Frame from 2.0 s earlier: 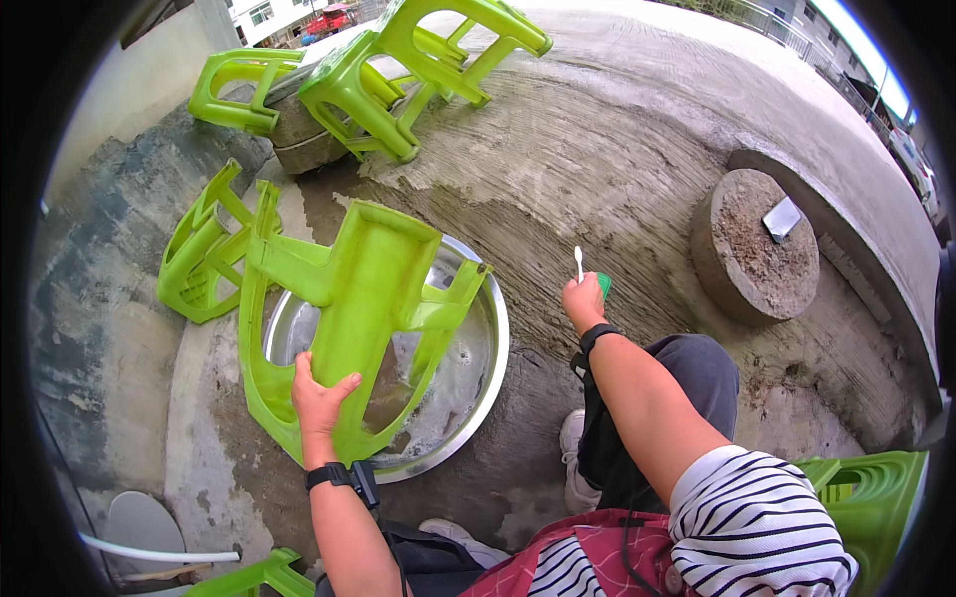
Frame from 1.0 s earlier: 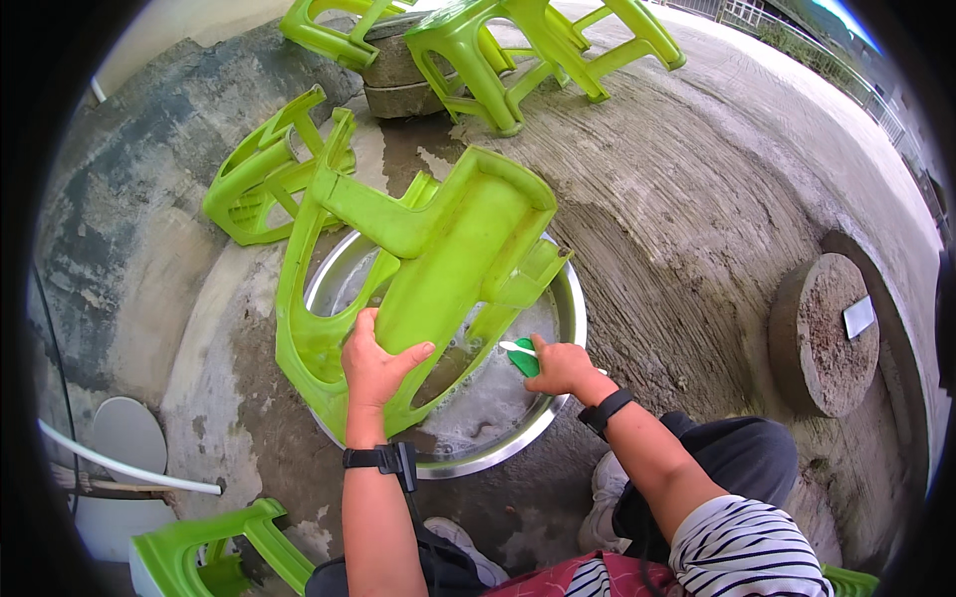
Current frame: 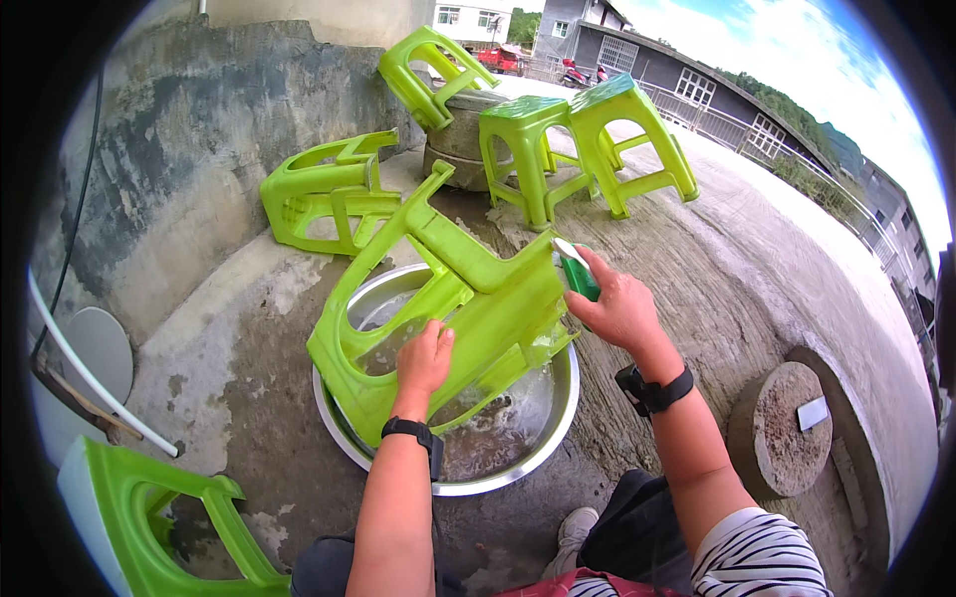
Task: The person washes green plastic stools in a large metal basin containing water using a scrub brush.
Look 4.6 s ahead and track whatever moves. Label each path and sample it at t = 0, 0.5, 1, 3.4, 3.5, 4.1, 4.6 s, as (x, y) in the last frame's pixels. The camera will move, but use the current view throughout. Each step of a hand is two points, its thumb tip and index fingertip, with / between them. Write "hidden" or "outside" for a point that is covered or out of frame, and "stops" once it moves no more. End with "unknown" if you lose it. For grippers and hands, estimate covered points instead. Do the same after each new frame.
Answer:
green plastic stool: (441, 316) (441, 312) (440, 310) (461, 301) (462, 300) (440, 293) (437, 323)
green scrub brush: (580, 278) (519, 283) (537, 276) (493, 364) (495, 371) (510, 307) (462, 257)
white and red toothbrush: (589, 267) (536, 293) (552, 288) (493, 367) (495, 377) (536, 324) (490, 265)
left hand: (452, 331)/(441, 330) (454, 335)/(445, 331) (454, 335)/(448, 328) (438, 317)/(432, 326) (437, 317)/(431, 325) (480, 331)/(469, 333) (499, 339)/(491, 343)
right hand: (574, 301)/(583, 255) (512, 306)/(529, 284) (528, 300)/(542, 258) (484, 366)/(514, 351) (485, 375)/(514, 359) (519, 339)/(503, 300) (477, 285)/(461, 253)

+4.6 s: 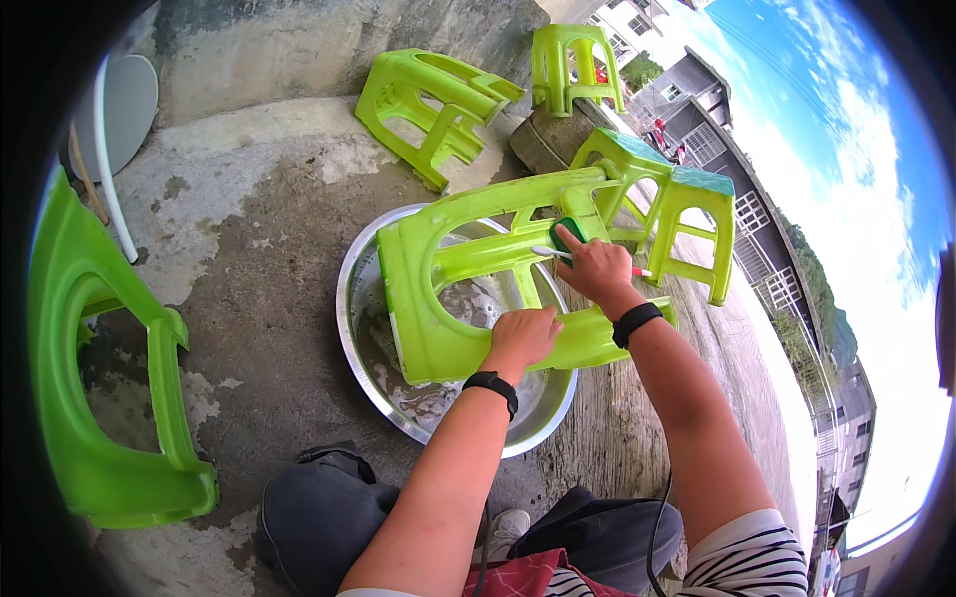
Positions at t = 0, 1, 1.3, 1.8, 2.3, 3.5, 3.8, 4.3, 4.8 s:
green plastic stool: (508, 281) (500, 283) (516, 291) (518, 291) (523, 292) (528, 297) (506, 288) stops
green scrub brush: (566, 239) (577, 264) (575, 204) (581, 212) (602, 198) (606, 224) (622, 316) (624, 328) (617, 333)
white and red toothbrush: (586, 261) (596, 281) (591, 215) (591, 225) (602, 203) (608, 232) (627, 335) (621, 352) (626, 365)
left hand: (559, 326)/(546, 325) (562, 324)/(546, 326) (575, 338)/(557, 338) (580, 339)/(561, 338) (578, 347)/(559, 345) (578, 357)/(559, 356) (562, 347)/(543, 346) (557, 338)/(539, 337) (559, 330)/(541, 334)
right hand: (565, 270)/(566, 235) (580, 283)/(574, 251) (570, 229)/(572, 208) (575, 241)/(579, 217) (589, 216)/(601, 195) (595, 241)/(607, 216) (610, 333)/(623, 295) (608, 346)/(631, 308) (602, 362)/(613, 317)

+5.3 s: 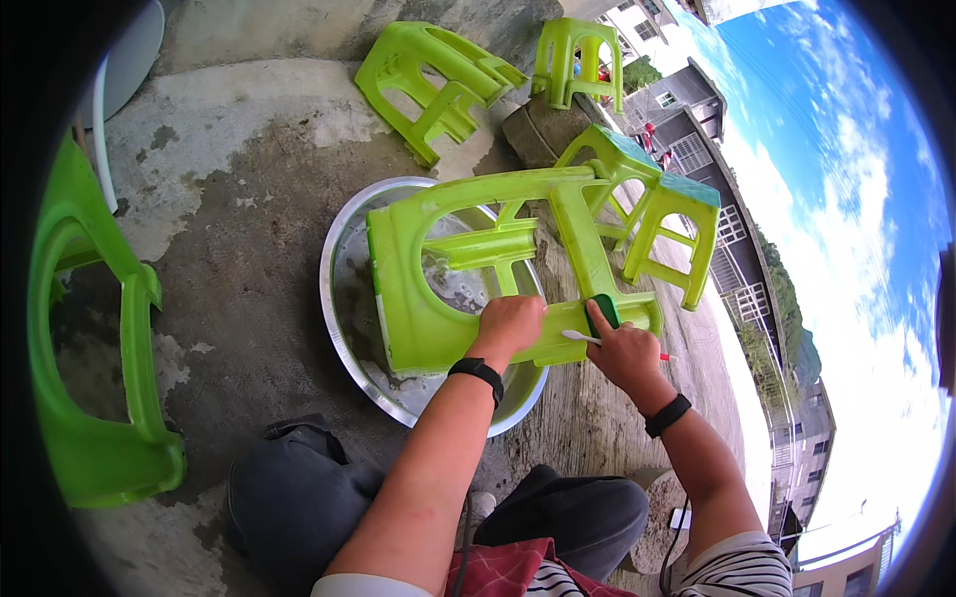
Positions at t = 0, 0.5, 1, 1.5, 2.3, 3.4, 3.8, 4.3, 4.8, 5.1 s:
green plastic stool: (500, 272) (499, 268) (505, 268) (510, 266) (518, 259) (500, 264) (499, 254) (514, 252) (520, 272) (503, 272)
green scrub brush: (602, 313) (606, 315) (647, 324) (601, 319) (655, 301) (564, 310) (430, 293) (402, 309) (546, 408) (570, 406)
white and red toothbrush: (609, 345) (616, 345) (647, 348) (592, 338) (627, 302) (539, 321) (422, 322) (417, 338) (537, 406) (551, 406)
left hand: (543, 310)/(534, 315) (539, 308)/(532, 313) (537, 304)/(528, 310) (525, 304)/(520, 306) (516, 315)/(503, 317) (356, 247)/(360, 240) (328, 243)/(347, 255) (327, 253)/(362, 267) (441, 279)/(429, 235) (461, 329)/(439, 310)
right hand: (589, 341)/(591, 301) (588, 344)/(594, 305) (625, 344)/(633, 310) (572, 333)/(588, 304) (615, 300)/(637, 287) (518, 319)/(545, 292) (402, 322)/(426, 279) (394, 348)/(391, 300) (525, 416)/(533, 390) (549, 406)/(570, 413)

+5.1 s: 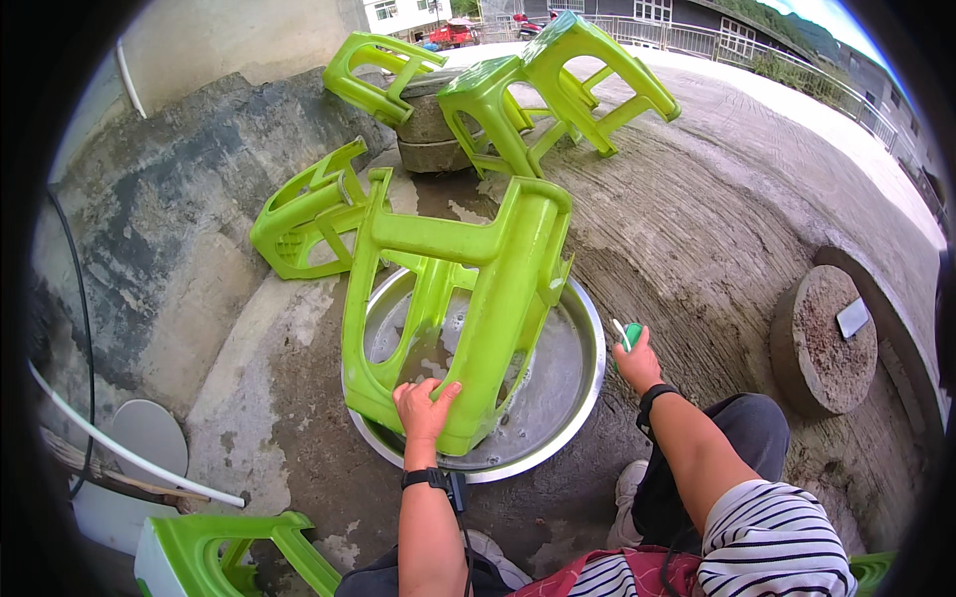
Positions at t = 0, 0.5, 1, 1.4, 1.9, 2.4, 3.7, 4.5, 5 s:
green plastic stool: (451, 313) (461, 305) (444, 304) (433, 302) (434, 297) (433, 300) (427, 315) (462, 288) (453, 298)
green scrub brush: (632, 336) (644, 374) (639, 381) stops
white and red toothbrush: (626, 343) (633, 381) (573, 362) (563, 354) (544, 339) (526, 212) (554, 226) (550, 308) (547, 353)
left hand: (461, 386)/(440, 385) (451, 385)/(434, 403) (461, 381)/(443, 400) (468, 377)/(450, 396) (468, 369)/(452, 389) (473, 367)/(457, 386) (478, 356)/(466, 375) (487, 359)/(473, 377) (467, 366)/(451, 383)
right hand: (621, 348)/(651, 331) (630, 379)/(657, 370) (572, 365)/(586, 374) (549, 395)/(551, 390) (545, 345)/(530, 340) (487, 217)/(452, 206) (526, 237)/(490, 237) (576, 229)/(550, 211) (511, 355)/(480, 333)

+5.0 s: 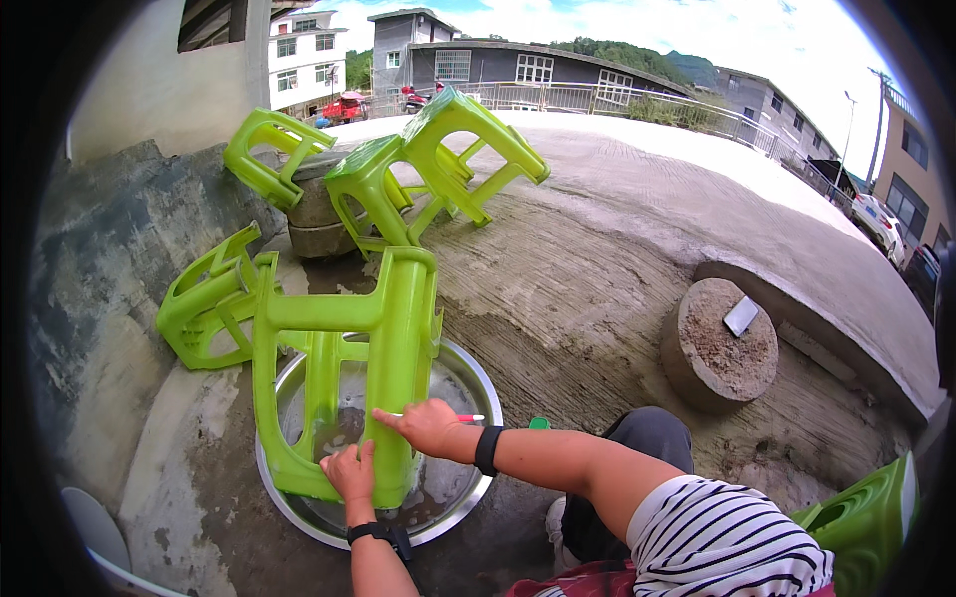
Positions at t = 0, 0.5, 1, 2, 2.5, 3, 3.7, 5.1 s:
green plastic stool: (347, 381) (340, 381) (343, 372) (337, 403) (325, 398) (330, 392) (377, 390) (397, 395)
green scrub brush: (539, 425) (539, 425) (539, 425) (539, 425) (539, 425) (539, 425) (536, 434) (463, 458)
white and red toothbrush: (441, 418) (445, 302) (451, 370) (476, 428) (452, 455) (458, 500) (556, 423) (477, 426)
left hand: (371, 443)/(359, 461) (375, 444)/(362, 463) (372, 442)/(367, 457) (416, 449)/(398, 426) (320, 482)/(275, 520) (297, 484)/(267, 487) (329, 471)/(279, 447) (417, 478)/(397, 464)
right hand: (408, 425)/(376, 409) (419, 298)/(394, 274) (417, 372)/(387, 354) (475, 438)/(473, 414) (436, 455)/(443, 450) (425, 477)/(426, 484) (539, 423)/(550, 428) (459, 446)/(453, 429)

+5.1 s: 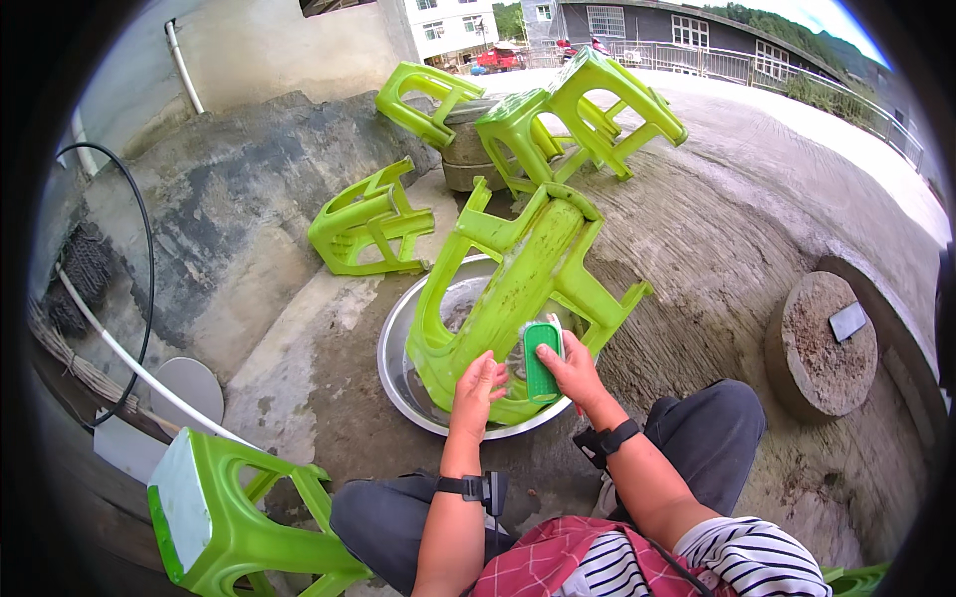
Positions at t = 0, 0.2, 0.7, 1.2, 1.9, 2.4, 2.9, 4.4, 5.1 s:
green plastic stool: (508, 306) (508, 306) (508, 306) (498, 303) (481, 290) (472, 311) (469, 308) (463, 313) (456, 303)
green scrub brush: (541, 361) (509, 382) (536, 363) (506, 284) (511, 324) (485, 334) (495, 272) (504, 316) (520, 255)
white and red toothbrush: (560, 337) (542, 353) (550, 356) (541, 294) (540, 333) (520, 335) (527, 284) (536, 327) (538, 271)
left hand: (497, 367)/(488, 357) (506, 386)/(502, 374) (546, 401)/(534, 367) (480, 398)/(454, 338) (500, 357)/(495, 361) (467, 364)/(462, 379) (482, 370)/(478, 382) (455, 383)/(465, 382) (471, 367)/(468, 373)
right hand: (539, 348)/(541, 336) (522, 360)/(534, 356) (527, 370)/(547, 333) (507, 302)/(518, 257) (514, 341)/(516, 303) (490, 358)/(491, 315) (491, 289)/(508, 257) (501, 329)/(518, 297) (508, 268)/(531, 243)

